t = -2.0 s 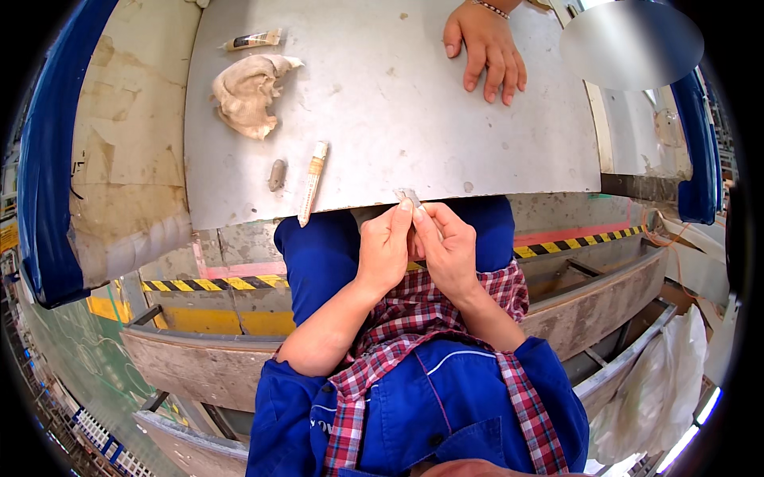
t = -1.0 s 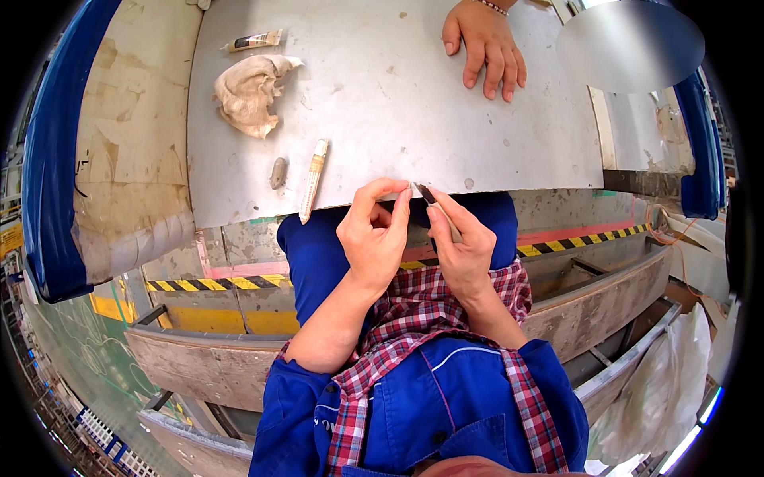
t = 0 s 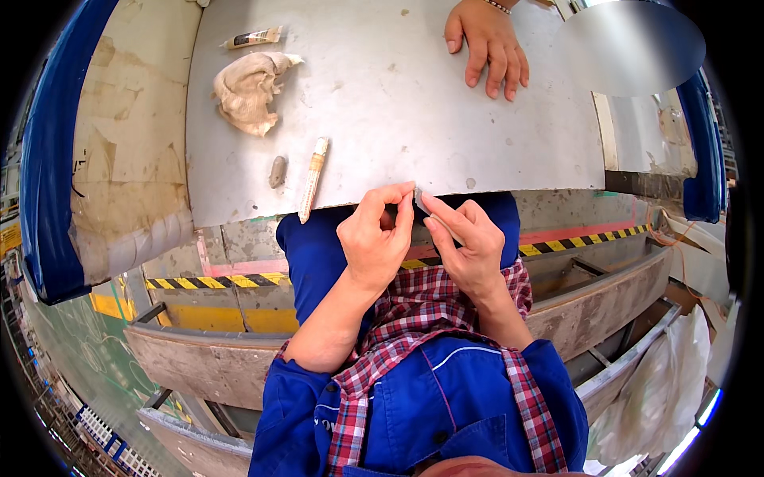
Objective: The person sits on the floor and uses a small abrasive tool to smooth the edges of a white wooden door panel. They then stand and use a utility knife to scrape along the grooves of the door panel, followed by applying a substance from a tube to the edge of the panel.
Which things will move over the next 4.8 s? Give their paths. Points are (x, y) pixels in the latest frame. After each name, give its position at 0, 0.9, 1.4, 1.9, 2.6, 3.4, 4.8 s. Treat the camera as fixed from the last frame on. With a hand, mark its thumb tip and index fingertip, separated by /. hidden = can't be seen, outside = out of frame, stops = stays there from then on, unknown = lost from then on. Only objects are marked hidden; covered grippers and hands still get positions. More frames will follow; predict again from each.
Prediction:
small scraper blade with white wrapped handle: (425, 204) (423, 203) (430, 204) (424, 200) (461, 191) (473, 201) hidden
left hand: (407, 195)/(401, 195) (408, 201)/(402, 209) (418, 204)/(411, 214) (400, 195)/(395, 207) (366, 189)/(364, 203) (334, 182)/(324, 172) (600, 347)/(607, 335)
right hand: (429, 222)/(429, 194) (434, 222)/(427, 197) (441, 220)/(436, 196) (439, 221)/(431, 197) (468, 206)/(465, 186) (473, 213)/(477, 195) (486, 205)/(486, 188)

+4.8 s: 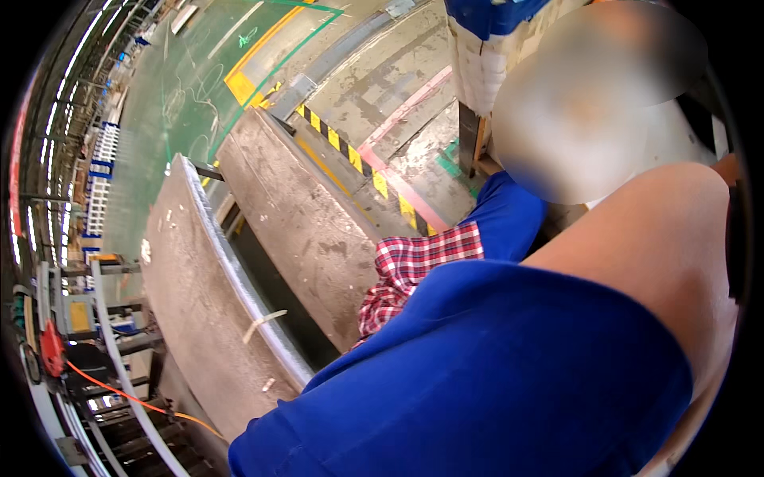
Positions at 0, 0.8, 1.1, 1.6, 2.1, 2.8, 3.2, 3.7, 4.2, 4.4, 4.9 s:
small scraper blade with white wrapped handle: hidden (609, 275) (600, 254) (599, 248) (600, 249) stops
left hand: (592, 446)/(603, 440) (642, 127)/(633, 116) (583, 236)/(572, 233) (594, 239)/(588, 265) (595, 244)/(592, 271) (589, 239)/(594, 269) (594, 242)/(595, 272) (596, 248)/(590, 274) (595, 248)/(590, 274) (597, 253)/(591, 278) (593, 244)/(594, 272)
right hand: (609, 290)/(615, 282) (605, 276)/(616, 267) (595, 259)/(606, 246) (593, 260)/(602, 243) (595, 265)/(605, 249) (601, 268)/(605, 241) (602, 267)/(611, 244) (596, 269)/(607, 251) (597, 268)/(605, 251) (597, 274)/(606, 256) (598, 267)/(606, 247)

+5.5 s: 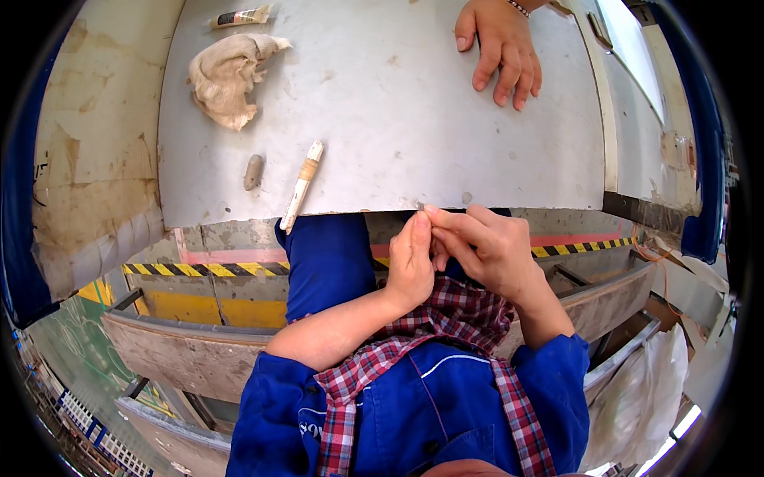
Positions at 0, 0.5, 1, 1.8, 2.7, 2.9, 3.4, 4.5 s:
small scraper blade with white wrapped handle: (425, 210) (421, 208) (429, 212) (428, 208) (438, 205) (442, 209) (442, 197) (433, 211)
left hand: (417, 213)/(443, 236) (412, 212)/(442, 236) (423, 218)/(448, 239) (421, 212)/(448, 231) (440, 218)/(468, 226) (440, 224)/(467, 233) (429, 216)/(455, 229) (422, 211)/(443, 232)
right hand: (440, 233)/(432, 211) (437, 230)/(429, 208) (444, 236)/(436, 213) (445, 233)/(435, 209) (453, 205)/(433, 203) (452, 213)/(435, 204) (454, 200)/(440, 194) (445, 234)/(435, 211)

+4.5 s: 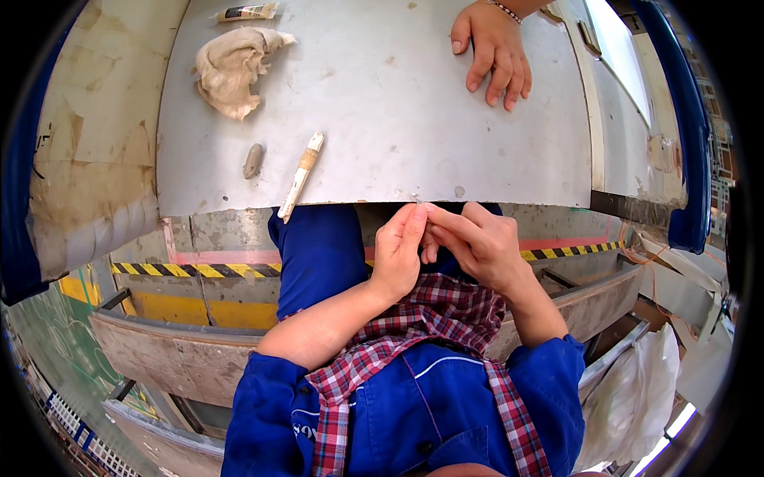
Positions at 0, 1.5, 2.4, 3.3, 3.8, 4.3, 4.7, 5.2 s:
small scraper blade with white wrapped handle: (425, 206) (448, 203) (429, 208) (400, 196) (393, 206) (415, 201) (404, 207) (398, 208)
left hand: (415, 206)/(435, 228) (394, 206)/(418, 217) (406, 198)/(421, 217) (371, 217)/(359, 215) (379, 216)/(369, 219) (385, 207)/(378, 216) (377, 208)/(370, 221) (379, 210)/(371, 231)
right hand: (437, 230)/(427, 206) (454, 213)/(444, 205) (434, 214)/(425, 226) (404, 222)/(402, 191) (413, 228)/(400, 203) (421, 220)/(423, 191) (414, 225)/(411, 200) (415, 230)/(404, 207)

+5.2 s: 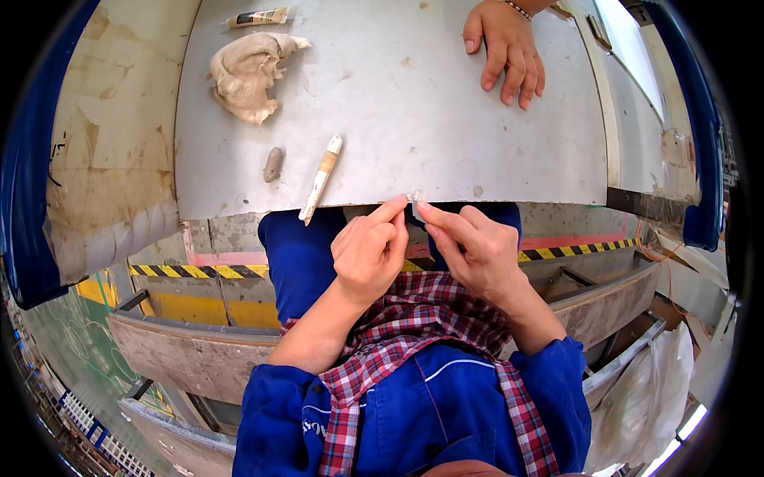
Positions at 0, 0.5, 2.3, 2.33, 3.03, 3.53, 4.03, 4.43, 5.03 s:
small scraper blade with white wrapped handle: (418, 207) (432, 203) (421, 206) (422, 206) (435, 205) (424, 206) (446, 196) (460, 205) (451, 246)
left hand: (399, 210)/(391, 230) (409, 217)/(401, 237) (399, 213)/(386, 238) (400, 213)/(387, 238) (406, 214)/(394, 239) (402, 211)/(384, 239) (415, 208)/(397, 240) (418, 200)/(400, 230) (427, 228)/(394, 247)
right hand: (435, 229)/(424, 206) (448, 221)/(441, 197) (437, 224)/(426, 203) (438, 223)/(427, 203) (448, 220)/(440, 198) (439, 223)/(428, 201) (457, 214)/(446, 191) (474, 201)/(448, 191) (463, 236)/(447, 240)

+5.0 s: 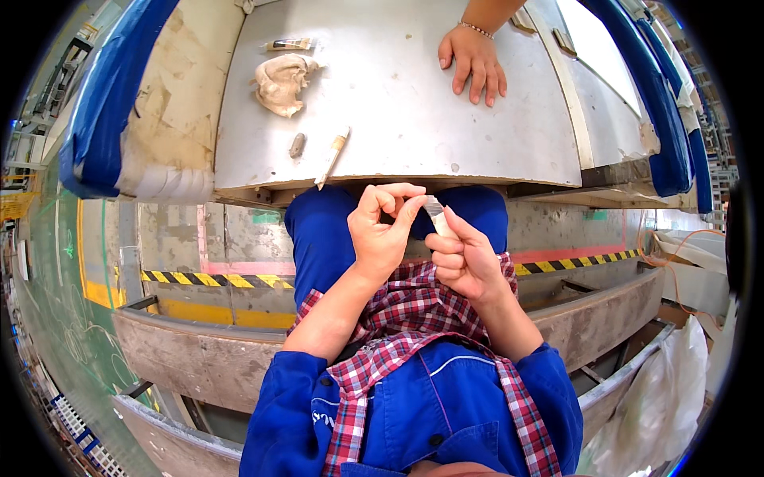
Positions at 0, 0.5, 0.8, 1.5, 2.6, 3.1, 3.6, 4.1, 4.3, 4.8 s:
small scraper blade with white wrapped handle: (438, 218) (420, 266) (403, 263) (332, 250) (318, 97) (300, 63) (328, 90) (317, 72) (336, 78) (259, 12)
crumpled beige rag: (283, 83) (283, 83) (283, 83) (283, 83) (291, 77) (285, 83) (284, 78) (282, 83) (284, 83) (224, 99)
left hand: (416, 200)/(389, 213) (397, 251)/(375, 264) (375, 255)/(370, 262) (237, 271)/(236, 262) (286, 82)/(286, 79) (286, 83)/(285, 80) (287, 82)/(283, 79) (280, 79)/(273, 74) (281, 81)/(276, 78) (254, 206)/(255, 199)
right hand: (448, 210)/(434, 212) (432, 256)/(413, 255) (415, 255)/(406, 268) (334, 235)/(314, 236) (325, 105)/(319, 100) (318, 72)/(310, 68) (346, 90)/(342, 85) (321, 73)/(334, 84) (339, 78)/(355, 88) (238, 21)/(246, 37)

